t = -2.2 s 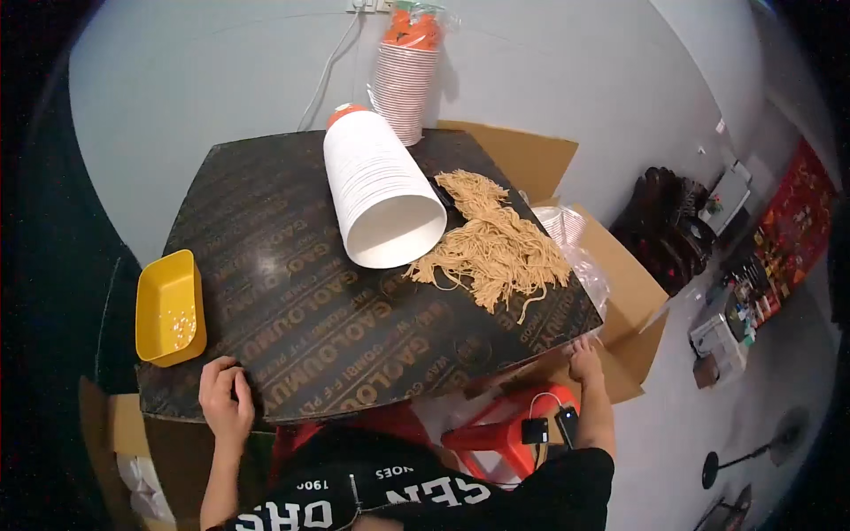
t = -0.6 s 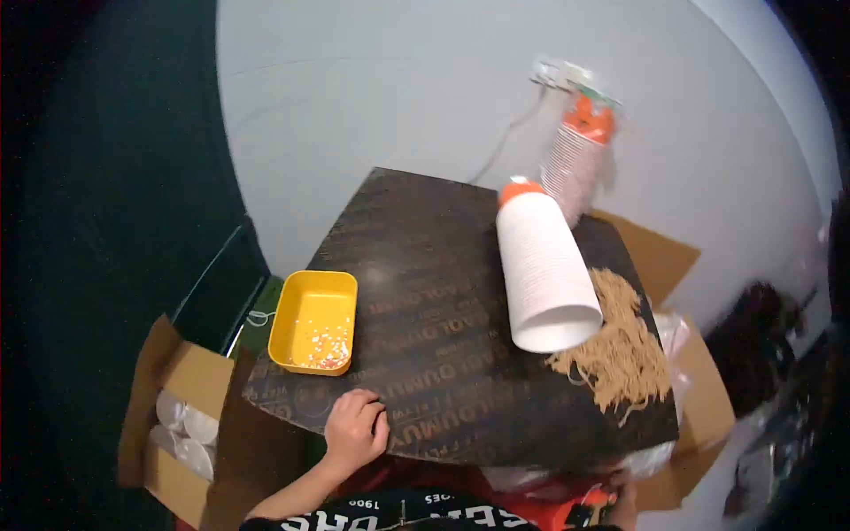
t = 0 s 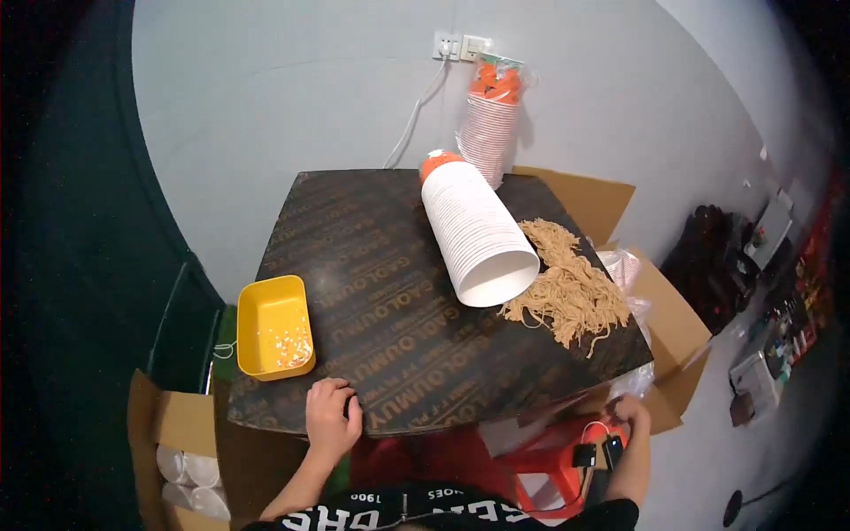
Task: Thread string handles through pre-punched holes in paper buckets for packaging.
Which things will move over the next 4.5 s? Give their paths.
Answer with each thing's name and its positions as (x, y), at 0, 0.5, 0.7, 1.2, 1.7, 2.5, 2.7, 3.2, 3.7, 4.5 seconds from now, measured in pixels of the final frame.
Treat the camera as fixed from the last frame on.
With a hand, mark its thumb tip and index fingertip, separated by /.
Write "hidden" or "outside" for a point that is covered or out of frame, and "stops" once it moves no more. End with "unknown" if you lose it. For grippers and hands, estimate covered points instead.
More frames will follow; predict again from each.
stack of nested white-rimmed paper buckets: (474, 226) (474, 226) (466, 228) (442, 220) (445, 220) (454, 218) stops
orange Halloween paper bucket: (497, 275) (497, 275) (488, 275) (448, 263) (450, 263) (449, 284) (452, 282) (434, 294) (433, 309) (429, 306)
left hand: (354, 400)/(351, 394) (368, 374)/(361, 372) (411, 338)/(398, 323) (399, 281)/(400, 274) (400, 287)/(400, 273) (379, 277)/(393, 281) (384, 277)/(394, 263) (368, 278)/(386, 274) (374, 272)/(396, 284) (383, 310)/(382, 297)
right hand: (618, 408)/(614, 409) (541, 302)/(542, 289) (507, 270)/(508, 258) (476, 265)/(477, 251) (480, 272)/(490, 277) (487, 288)/(489, 307) (496, 281)/(489, 300) (505, 288)/(498, 310) (480, 291)/(488, 300) (464, 303)/(461, 301)

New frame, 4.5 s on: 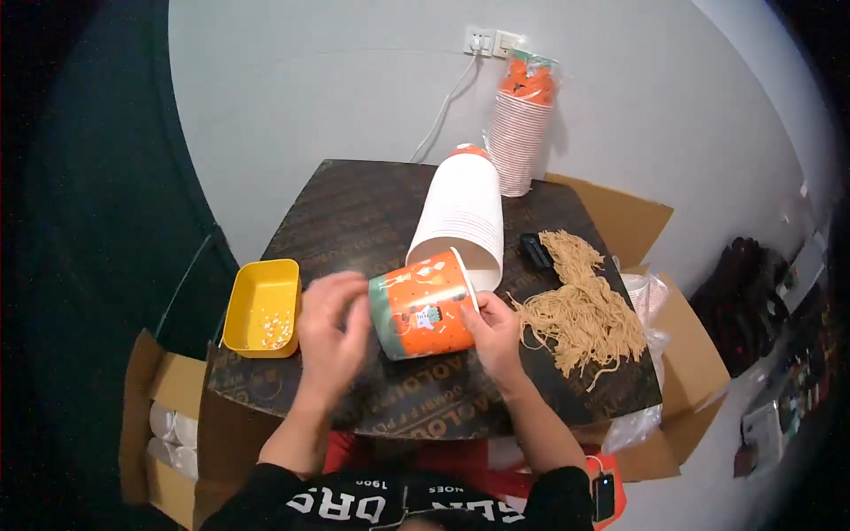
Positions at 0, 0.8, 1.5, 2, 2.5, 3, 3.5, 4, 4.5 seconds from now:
orange Halloween paper bucket: (422, 307) (378, 350) (380, 341) (378, 345) (389, 328) (367, 315) (353, 303) stops
piece of tan twine: hidden hidden hidden hidden hidden hidden hidden (547, 345) (481, 385)
left hand: (361, 302)/(361, 288) (405, 376)/(397, 361) (397, 383)/(398, 371) (396, 393)/(390, 384) (261, 327)/(259, 316) (244, 311)/(244, 307) (228, 337)/(231, 329) (303, 379)/(308, 375) (410, 412)/(422, 388)
right hand: (460, 309)/(457, 307) (428, 373)/(421, 360) (407, 387)/(412, 380) (401, 394)/(407, 390) (403, 387)/(402, 378) (407, 389)/(408, 372) (548, 370)/(550, 364) (523, 364)/(529, 364) (450, 413)/(452, 412)

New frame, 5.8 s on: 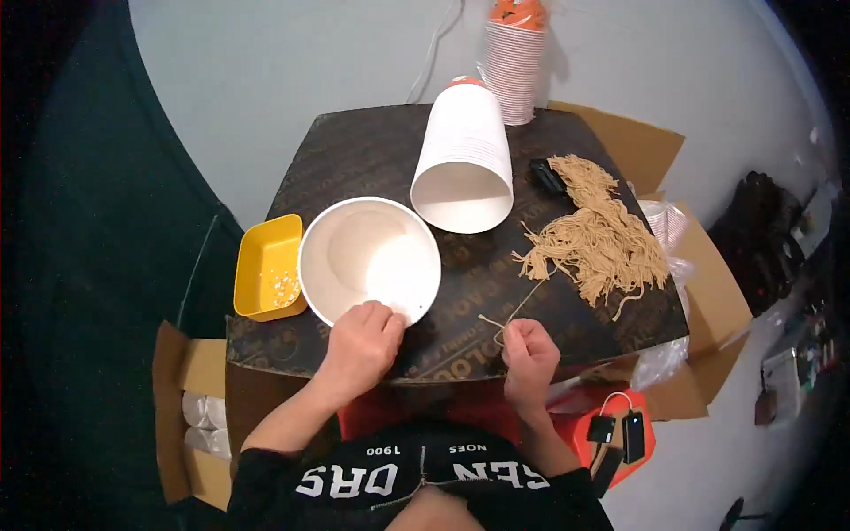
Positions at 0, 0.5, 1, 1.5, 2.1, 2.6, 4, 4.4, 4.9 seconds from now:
orange Halloween paper bucket: (369, 264) (386, 269) (383, 270) (383, 271) (378, 273) (392, 284) (379, 302) (392, 291) (395, 290)
piece of tan twine: (513, 316) (503, 312) (498, 311) (498, 314) (493, 309) (503, 312) stops
left hand: (394, 329)/(395, 322) (400, 327)/(394, 322) (400, 331)/(394, 325) (405, 333)/(397, 328) (413, 341)/(411, 335) (434, 357)/(433, 346) (428, 329)/(426, 329) (436, 330)/(432, 334) (437, 312)/(440, 326)
right hand: (506, 329)/(503, 331) (474, 327)/(474, 330) (461, 319)/(464, 321) (454, 323)/(461, 324) (448, 320)/(448, 315) (458, 329)/(459, 327) (454, 334)/(467, 313) (453, 323)/(462, 333) (461, 342)/(468, 337)

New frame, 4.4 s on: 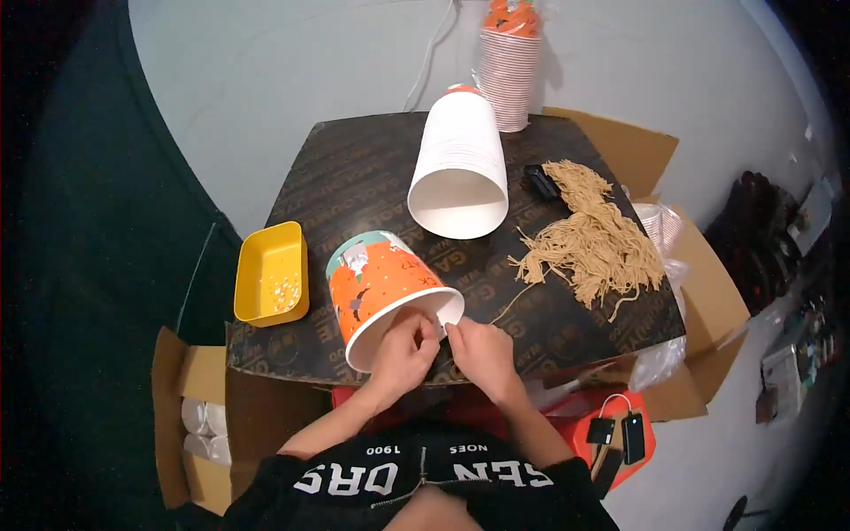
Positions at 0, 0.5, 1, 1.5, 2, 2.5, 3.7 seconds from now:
orange Halloween paper bucket: (389, 296) (392, 296) (407, 292) stops
piece of tan twine: (497, 319) (495, 318) (526, 330) (510, 327) (501, 321) (501, 323) (434, 371)
left hand: (433, 334)/(429, 338) (434, 317)/(437, 330) (448, 334)/(449, 334) (447, 330)/(447, 333) (449, 329)/(447, 336) (448, 328)/(447, 338) (442, 343)/(442, 340)
right hand: (450, 327)/(459, 337) (458, 346)/(465, 341) (467, 329)/(467, 329) (465, 338)/(463, 331) (462, 338)/(455, 321) (459, 337)/(459, 334) (461, 350)/(459, 338)

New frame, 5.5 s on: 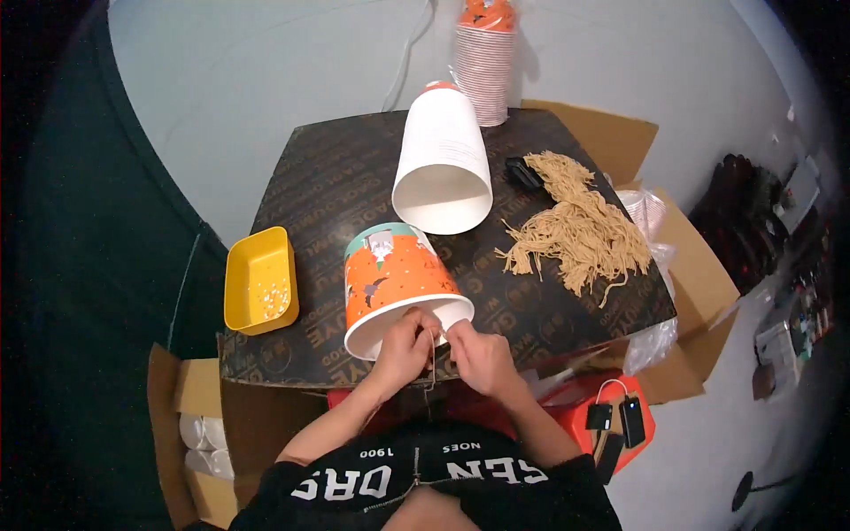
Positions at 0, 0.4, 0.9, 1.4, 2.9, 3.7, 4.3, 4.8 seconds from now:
piece of tan twine: (433, 366) (432, 359) (446, 358) (439, 378) (473, 351) (444, 346) stops
left hand: (433, 329)/(432, 331) (419, 323)/(419, 329) (434, 326)/(425, 335) (440, 342)/(432, 345) (449, 340)/(447, 346) (442, 331)/(443, 336) (436, 339)/(435, 334) (435, 341)/(433, 341)
right hand: (453, 339)/(454, 336) (465, 347)/(469, 343) (457, 340)/(451, 345) (448, 347)/(451, 344) (499, 346)/(505, 351) (447, 342)/(453, 334) stops

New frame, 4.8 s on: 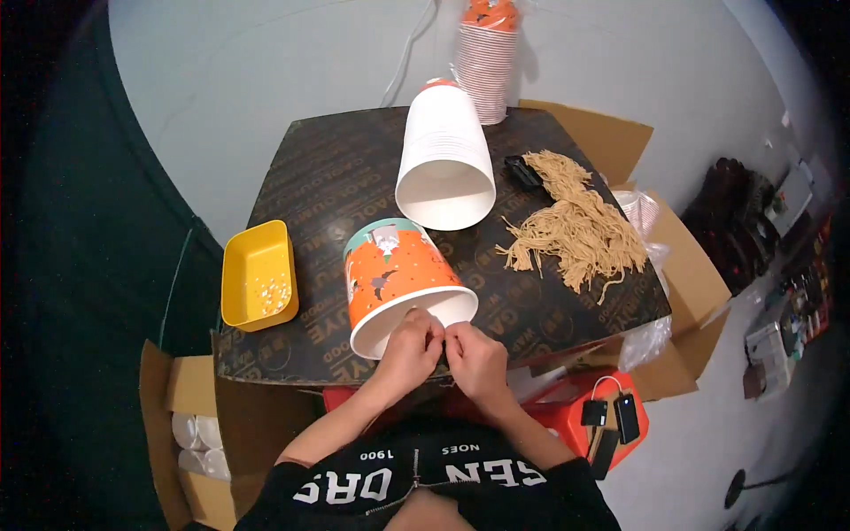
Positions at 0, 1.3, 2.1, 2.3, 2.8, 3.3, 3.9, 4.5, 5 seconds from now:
orange Halloween paper bucket: (405, 285) (402, 283) (402, 276) (387, 275) (404, 280) (395, 268) (392, 272) (403, 268) (403, 268)
piece of tan twine: (444, 341) (445, 334) (468, 374) (471, 380) (463, 381) (470, 319) (479, 314) (445, 333) (472, 354)
left hand: (437, 337)/(435, 337) (437, 334)/(436, 333) (433, 335)/(429, 331) (404, 351)/(394, 339) (352, 313)/(341, 294) (348, 307)/(345, 288) (352, 312)/(353, 296) (426, 393)/(419, 360) (391, 405)/(393, 405)
right hand: (449, 337)/(452, 332) (455, 334)/(453, 334) (451, 315)/(463, 318) (450, 304)/(456, 302) (454, 305)/(457, 284) (476, 337)/(466, 331) (484, 315)/(464, 311) (446, 348)/(431, 358) (497, 327)/(493, 318)

